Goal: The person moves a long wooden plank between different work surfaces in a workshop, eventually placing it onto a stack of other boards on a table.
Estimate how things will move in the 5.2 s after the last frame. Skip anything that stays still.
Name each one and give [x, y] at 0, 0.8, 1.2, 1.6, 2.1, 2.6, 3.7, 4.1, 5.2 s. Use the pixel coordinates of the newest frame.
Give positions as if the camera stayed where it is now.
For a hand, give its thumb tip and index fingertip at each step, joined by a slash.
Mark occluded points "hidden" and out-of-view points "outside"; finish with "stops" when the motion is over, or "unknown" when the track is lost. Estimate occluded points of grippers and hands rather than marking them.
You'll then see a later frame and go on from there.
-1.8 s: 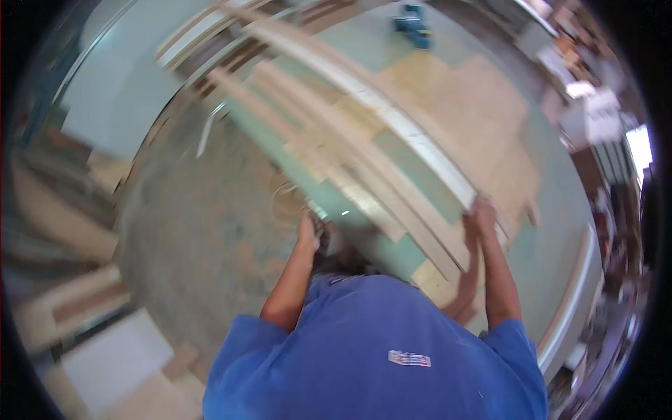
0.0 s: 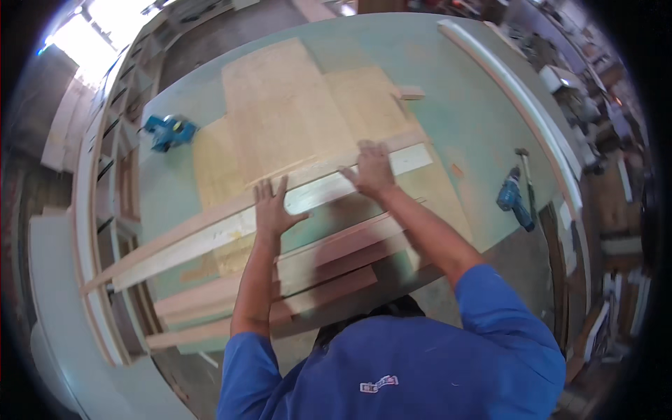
long light-brown wooden plank: [262, 192] [274, 188] [247, 193] [245, 189] [257, 180] [258, 176] [259, 166] [259, 163] [256, 158]
plywood saw sled with white fence board: [294, 147] [301, 152] [286, 146] [287, 144] [291, 145] [290, 143] [289, 136] [288, 134] [287, 129]
left hand: [310, 216]/[284, 175] [311, 213]/[287, 175] [307, 204]/[284, 166] [291, 211]/[269, 169] [280, 209]/[258, 171] [278, 205]/[256, 167] [276, 198]/[254, 160] [275, 195]/[254, 157] [272, 190]/[252, 150]
right hand: [343, 172]/[360, 149] [339, 169]/[352, 146] [337, 159]/[347, 138] [336, 156]/[348, 137] [334, 156]/[348, 135] [331, 153]/[347, 132] [328, 145]/[343, 126] [327, 143]/[342, 124] [325, 136]/[338, 118]

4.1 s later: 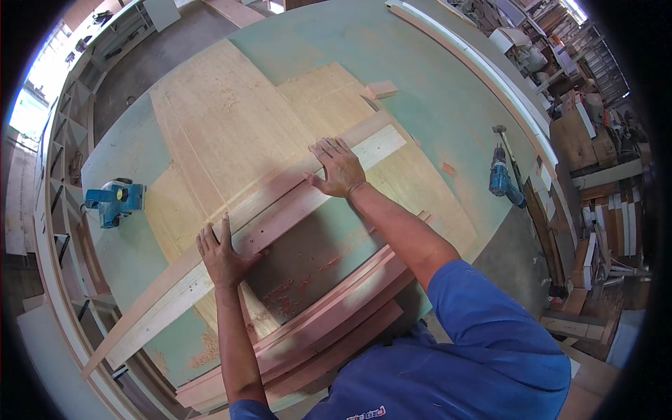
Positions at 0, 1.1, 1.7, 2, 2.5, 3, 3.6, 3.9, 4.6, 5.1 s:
long light-brown wooden plank: [233, 220] [228, 215] [226, 209] [224, 206] [222, 206] [223, 204] [223, 202] [217, 195] stops
plywood saw sled with white fence board: [247, 163] [242, 156] [241, 151] [239, 148] [236, 146] [238, 143] [238, 144] [236, 138] [243, 132] [243, 134]
left hand: [263, 252]/[225, 216] [257, 246]/[220, 208] [252, 240]/[216, 203] [251, 238]/[215, 202] [250, 238]/[215, 201] [249, 236]/[214, 197] [246, 233]/[214, 195] [244, 227]/[210, 191] stops
right hand: [307, 176]/[316, 146] [301, 167]/[310, 140] [297, 162]/[307, 135] [296, 159]/[305, 133] [293, 136]/[301, 117] unknown

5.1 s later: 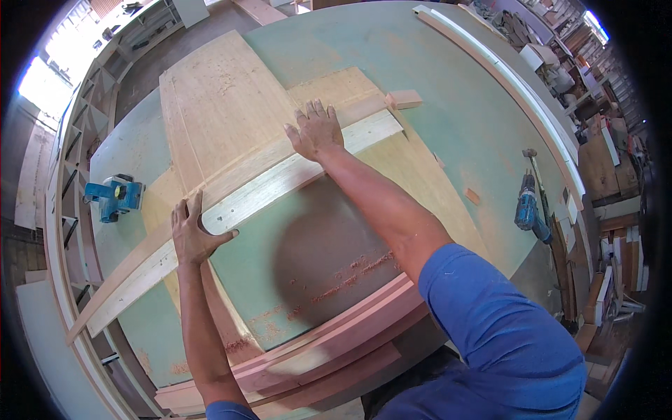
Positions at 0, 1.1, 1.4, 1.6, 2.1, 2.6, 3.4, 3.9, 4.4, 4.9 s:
long light-brown wooden plank: [208, 196] [236, 262] [254, 257] [259, 258] [258, 269] [258, 275] [264, 281] [254, 264] [217, 294] [165, 347]
plywood saw sled with white fence board: [243, 136] [260, 181] [261, 180] [248, 180] stops
left hand: [230, 235]/[199, 191] [265, 299]/[224, 253] [278, 265]/[243, 249] [273, 264]/[243, 251] [273, 270]/[243, 257] [277, 271]/[246, 258] [256, 269]/[240, 275] [259, 272]/[241, 268] [260, 271]/[251, 252] [179, 318]/[162, 326]
right hand: [289, 125]/[300, 106] [324, 183]/[333, 157] [376, 186]/[379, 172] [432, 168]/[438, 163] [425, 164]/[420, 159] [436, 167]/[437, 162] [460, 163]/[450, 161] [449, 227]/[444, 223] [431, 201]/[431, 164] [426, 204]/[432, 183]

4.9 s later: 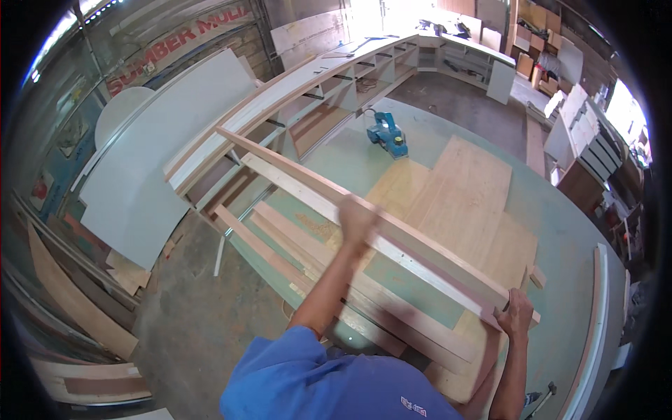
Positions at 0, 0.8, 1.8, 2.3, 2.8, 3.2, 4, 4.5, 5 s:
long light-brown wooden plank: [357, 206] [281, 239] [102, 265] [95, 232] [122, 165] [150, 116] [215, 72] [268, 52] [322, 35]
left hand: [377, 212]/[358, 202] [255, 188]/[282, 199] [103, 262]/[108, 259] [95, 236]/[102, 231] [102, 168]/[112, 167] [130, 109]/[140, 107] [197, 55]/[206, 54] [255, 33]/[256, 38] [311, 16]/[311, 19]
right hand: [498, 308]/[510, 300] outside [293, 412]/[299, 414] [165, 295]/[173, 293] [162, 228]/[170, 213] [188, 171]/[194, 168] [281, 120]/[286, 114] [315, 95]/[323, 95] [355, 77]/[363, 79]

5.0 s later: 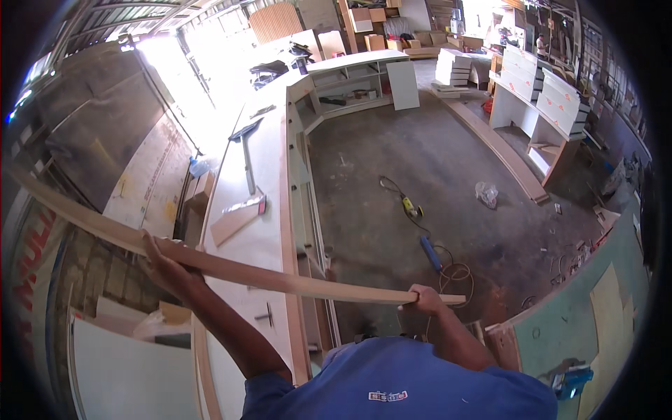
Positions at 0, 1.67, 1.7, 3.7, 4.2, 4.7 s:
long light-brown wooden plank: [236, 273] [327, 77] [328, 77] [361, 71] stops
left hand: [146, 232]/[156, 237] [311, 72]/[310, 78] [312, 71]/[311, 77] [321, 79]/[320, 83] [325, 78]/[325, 81] [327, 77]/[326, 80]
right hand: [400, 309]/[411, 297] [417, 77]/[419, 84] [417, 76]/[419, 83] [379, 61]/[382, 65] [384, 61]/[387, 65] [388, 59]/[391, 63]

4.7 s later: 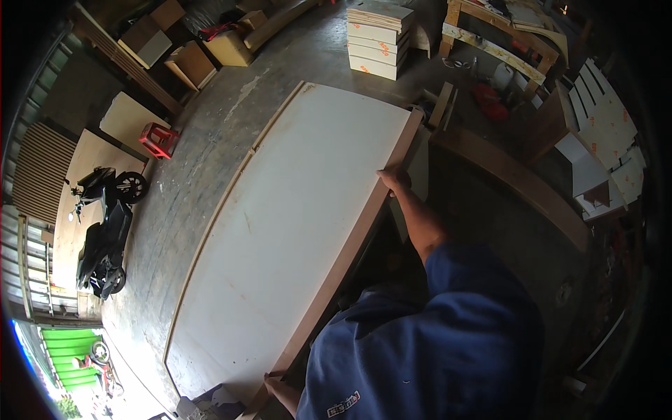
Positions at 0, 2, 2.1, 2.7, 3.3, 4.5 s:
long light-brown wooden plank: [338, 268] [312, 321] stops
left hand: [273, 363]/[277, 363] [292, 336]/[301, 344] [292, 335]/[301, 343] [290, 336]/[300, 345] [290, 335]/[302, 345] [290, 345]/[295, 342]
right hand: [377, 172]/[388, 177] [413, 111]/[417, 115] [414, 111]/[417, 114] [412, 109]/[414, 109] [411, 108]/[415, 109] [410, 99]/[404, 102]

